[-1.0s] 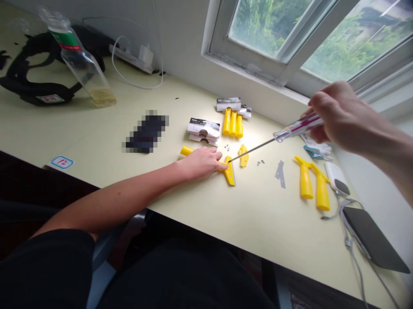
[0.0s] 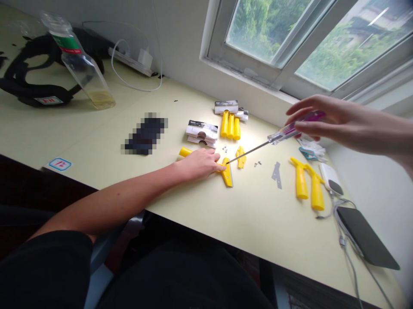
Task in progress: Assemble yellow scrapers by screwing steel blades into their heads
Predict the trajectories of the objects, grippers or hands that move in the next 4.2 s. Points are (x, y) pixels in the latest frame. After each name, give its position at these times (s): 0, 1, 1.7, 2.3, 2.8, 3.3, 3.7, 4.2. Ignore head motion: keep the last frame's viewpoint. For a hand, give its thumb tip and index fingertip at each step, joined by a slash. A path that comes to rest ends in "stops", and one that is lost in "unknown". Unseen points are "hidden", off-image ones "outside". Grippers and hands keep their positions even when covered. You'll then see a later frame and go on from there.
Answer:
screwdriver with clear purple handle: (277, 136) hidden (227, 123) (227, 120) (271, 137) (297, 145) (320, 152) (293, 159)

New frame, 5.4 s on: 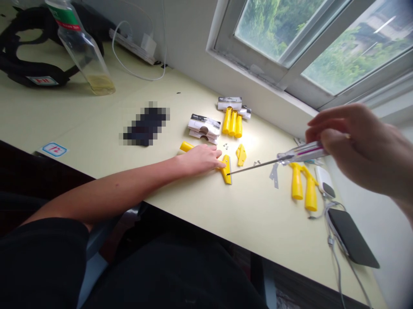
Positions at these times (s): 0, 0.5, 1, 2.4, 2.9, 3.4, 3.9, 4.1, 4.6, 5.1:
screwdriver with clear purple handle: (288, 156) (285, 149) (288, 154) (292, 160) (287, 148) (288, 147) (323, 167) (282, 187) (263, 195) (269, 196)
yellow scraper clamp plate: (226, 170) (227, 169) (226, 169) (226, 169) (226, 169) (226, 168) (226, 168) (226, 168) (233, 165) (236, 165)
left hand: (216, 164)/(222, 167) (215, 163)/(221, 166) (215, 164)/(222, 166) (216, 164)/(223, 166) (217, 164)/(222, 166) (215, 163)/(222, 166) (216, 164)/(222, 166) (215, 163)/(222, 165) (215, 157)/(229, 161) (217, 158)/(231, 161)
right hand: (315, 139)/(312, 125) (301, 144)/(307, 133) (317, 138)/(310, 133) (304, 133)/(304, 125) (311, 119)/(305, 136) (308, 137)/(302, 118) (345, 152)/(352, 148) (298, 168)/(301, 172) (268, 171)/(266, 171) (241, 171)/(237, 160)

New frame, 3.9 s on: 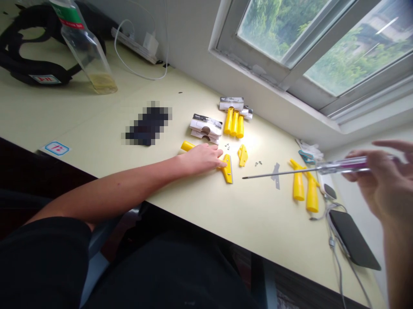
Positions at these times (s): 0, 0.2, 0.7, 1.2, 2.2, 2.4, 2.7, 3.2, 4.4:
screwdriver with clear purple handle: (326, 168) (284, 188) (263, 196) stops
yellow scraper: (215, 160) (216, 161) (219, 158) (222, 159) (224, 163) (225, 163) (225, 164) (225, 164) (317, 190)
yellow scraper clamp plate: (228, 169) (228, 169) (233, 166) (235, 166) (235, 172) (237, 174) (236, 175) (237, 172) (225, 169)
left hand: (217, 165)/(223, 167) (217, 164)/(224, 166) (217, 158)/(231, 161) (219, 159)/(233, 162) (220, 165)/(234, 169) (220, 166)/(235, 170) (219, 167)/(236, 170) (221, 166)/(235, 168) (232, 183)/(237, 154)
right hand: (349, 154)/(356, 150) (300, 170)/(303, 173) (270, 172)/(268, 172) (243, 172)/(239, 160) (263, 162)/(258, 162) (254, 162)/(250, 161) (243, 167)/(241, 160) (265, 162)/(261, 161) (314, 192)/(323, 193)

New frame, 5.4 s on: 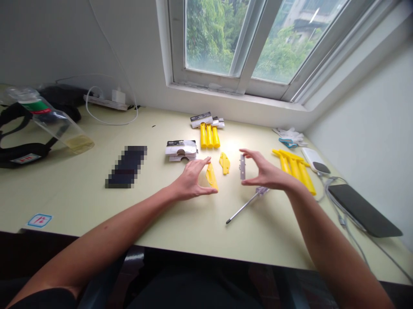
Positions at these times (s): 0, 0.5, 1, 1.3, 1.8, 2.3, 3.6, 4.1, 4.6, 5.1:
yellow scraper clamp plate: (212, 176) (218, 170) (224, 165) stops
steel scraper blade: (243, 167) (263, 166) (266, 168) (266, 167) (264, 168) stops
yellow scraper: (215, 136) (215, 136) (215, 136) (215, 136) (215, 136) (218, 136) (220, 171) (218, 179) (280, 142) (234, 170)
black and white cardboard sleeve: (217, 124) (217, 124) (217, 124) (217, 124) (217, 124) (217, 124) (218, 163) (220, 163) (197, 138) (177, 140)
left hand: (216, 192)/(213, 158) (224, 183)/(223, 156) (213, 193)/(224, 176) (209, 194)/(220, 175) (212, 190)/(218, 173) (213, 188)/(216, 169) (214, 181)/(215, 188) (209, 173)/(215, 172) (186, 148)/(184, 151) unknown
right hand: (243, 183)/(240, 152) (261, 173)/(257, 156) (257, 169)/(253, 162) (261, 166)/(256, 163) (228, 141)/(226, 141) (213, 140)/(217, 140) (250, 158)/(245, 157) (249, 155)/(245, 163) (312, 138)/(308, 145) (258, 149)/(255, 155)

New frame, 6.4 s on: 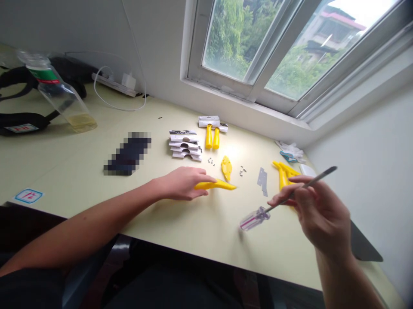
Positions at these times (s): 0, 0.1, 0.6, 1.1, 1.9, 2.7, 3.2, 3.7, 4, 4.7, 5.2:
screwdriver with clear purple handle: (277, 205) (276, 203) (245, 202) (264, 244) (267, 165) (259, 157) (254, 154) stops
yellow scraper: (208, 185) (208, 186) (207, 189) (207, 190) stops
left hand: (206, 193)/(217, 186) (203, 195)/(214, 189) (205, 198)/(214, 194) stops
right hand: (296, 194)/(290, 182) (296, 192)/(294, 180) (240, 216)/(237, 208) (258, 256)/(254, 232) (259, 159)/(268, 160) (251, 157)/(279, 129) (270, 146)/(266, 136) (270, 122)/(268, 135) (268, 145)/(261, 131) (270, 147)/(260, 140) (266, 129)/(267, 134)

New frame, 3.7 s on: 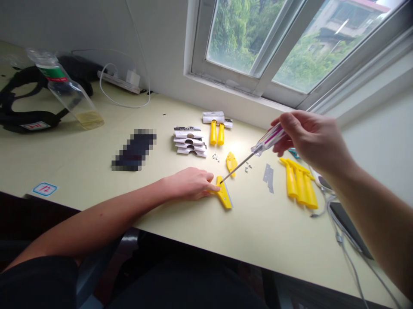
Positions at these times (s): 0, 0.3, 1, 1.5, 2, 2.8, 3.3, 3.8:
screwdriver with clear purple handle: (259, 148) (261, 149) (260, 149) (260, 147) (258, 148) (263, 150) (267, 153) (269, 154)
right hand: (279, 115)/(276, 128) (276, 139)/(268, 125) (279, 141)/(267, 134) (275, 122)/(275, 128) (283, 118)/(271, 124) (280, 142)/(271, 129) (281, 122)/(283, 133) (277, 126)/(281, 130)

